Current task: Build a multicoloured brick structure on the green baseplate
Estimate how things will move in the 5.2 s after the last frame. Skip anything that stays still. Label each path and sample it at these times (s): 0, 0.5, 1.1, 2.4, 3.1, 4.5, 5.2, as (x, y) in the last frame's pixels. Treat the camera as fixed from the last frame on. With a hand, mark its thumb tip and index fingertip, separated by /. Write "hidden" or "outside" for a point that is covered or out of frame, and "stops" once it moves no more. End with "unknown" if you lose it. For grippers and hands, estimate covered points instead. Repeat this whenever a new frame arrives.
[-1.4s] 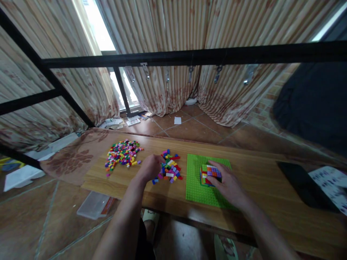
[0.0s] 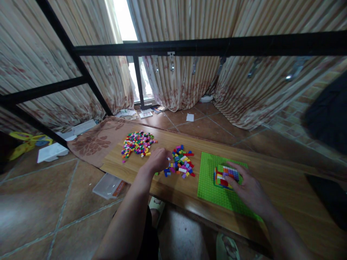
left hand: (167, 162)/(172, 160) (166, 166)/(171, 165) (186, 167)/(191, 167) (222, 175)/(224, 175) (217, 175)/(220, 165) (219, 167)/(219, 167) (222, 169)/(219, 166)
right hand: (226, 175)/(226, 163) (232, 171)/(231, 162) (230, 171)/(228, 164) (238, 174)/(234, 167) (235, 173)/(232, 165) (241, 175)/(233, 167) (241, 176)/(233, 168)

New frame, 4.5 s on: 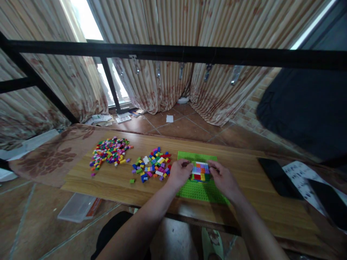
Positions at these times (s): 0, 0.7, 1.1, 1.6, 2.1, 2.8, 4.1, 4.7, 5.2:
long red brick: hidden hidden hidden hidden hidden hidden (166, 158) (179, 158) (201, 172)
left hand: (193, 165)/(193, 165) (196, 166)/(193, 164) (195, 165)/(193, 164) (172, 148)/(172, 150) (144, 140)/(144, 142) (123, 140)/(125, 141) (147, 145)/(145, 143) (167, 154)/(167, 153) (195, 168)/(196, 169)
right hand: (211, 168)/(205, 162) (211, 169)/(205, 163) (212, 169)/(206, 163) (217, 160)/(214, 157) (170, 179)/(166, 178) (168, 161)/(165, 159) (165, 160)/(163, 161) (185, 159)/(180, 160) (209, 173)/(202, 173)

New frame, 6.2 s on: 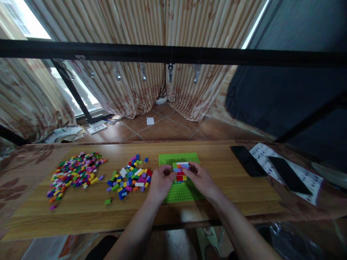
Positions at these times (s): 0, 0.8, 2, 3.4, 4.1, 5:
left hand: (176, 173)/(174, 169) (177, 171)/(173, 168) (177, 170)/(173, 167) (177, 169)/(174, 167) (137, 166)/(140, 160) (119, 175)/(124, 165)

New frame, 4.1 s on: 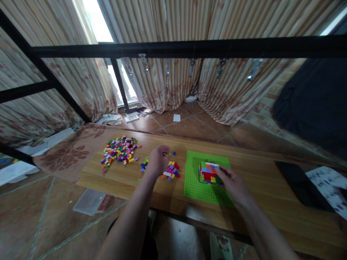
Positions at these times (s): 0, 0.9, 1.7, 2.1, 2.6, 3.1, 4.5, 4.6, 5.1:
long white brick: hidden (153, 158) (195, 167) (200, 173) (206, 174) stops
left hand: (167, 156)/(170, 151) (151, 160)/(155, 152) (197, 171)/(199, 168) (204, 177)/(203, 171) (204, 175)/(204, 169) (200, 175)/(204, 168) (205, 173)/(203, 167) (205, 173)/(203, 167) (199, 170)/(203, 168)
right hand: (215, 168)/(214, 167) (216, 167)/(215, 166) (225, 164)/(223, 163) (226, 164)/(223, 162) (224, 165)/(222, 163) (215, 168)/(217, 163) (211, 172)/(216, 164) (211, 173)/(215, 164) (224, 165)/(222, 163)

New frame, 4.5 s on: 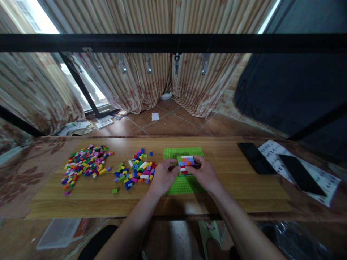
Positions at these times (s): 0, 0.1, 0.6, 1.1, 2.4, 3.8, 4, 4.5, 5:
left hand: (180, 168)/(178, 163) (180, 168)/(178, 163) (175, 166)/(179, 163) (179, 167)/(180, 165) (172, 165)/(175, 161) (148, 165)/(149, 166) (148, 166)/(149, 165) (148, 165)/(148, 166) (154, 155)/(154, 154)
right hand: (186, 166)/(190, 157) (186, 167)/(190, 157) (196, 157)/(196, 155) (190, 164)/(191, 158) (189, 165)/(192, 158) (191, 163)/(192, 158) (191, 163)/(192, 157) (192, 162)/(192, 157) (199, 154)/(197, 152)

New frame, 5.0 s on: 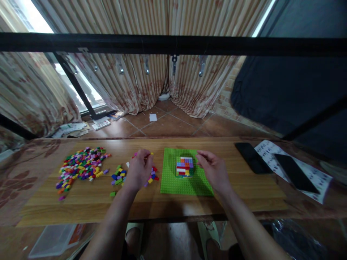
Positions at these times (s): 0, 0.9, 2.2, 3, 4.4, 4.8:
long yellow brick: (151, 154) (181, 174) stops
left hand: (153, 156)/(153, 156) (170, 169)/(173, 170) (179, 171)/(179, 173) (177, 169)/(177, 170) (142, 154)/(143, 157) (111, 150)/(113, 155)
right hand: (197, 155)/(195, 153) (185, 175)/(183, 176) (186, 169)/(192, 161) (188, 168)/(191, 158) (186, 164)/(183, 157) (147, 181)/(144, 180)

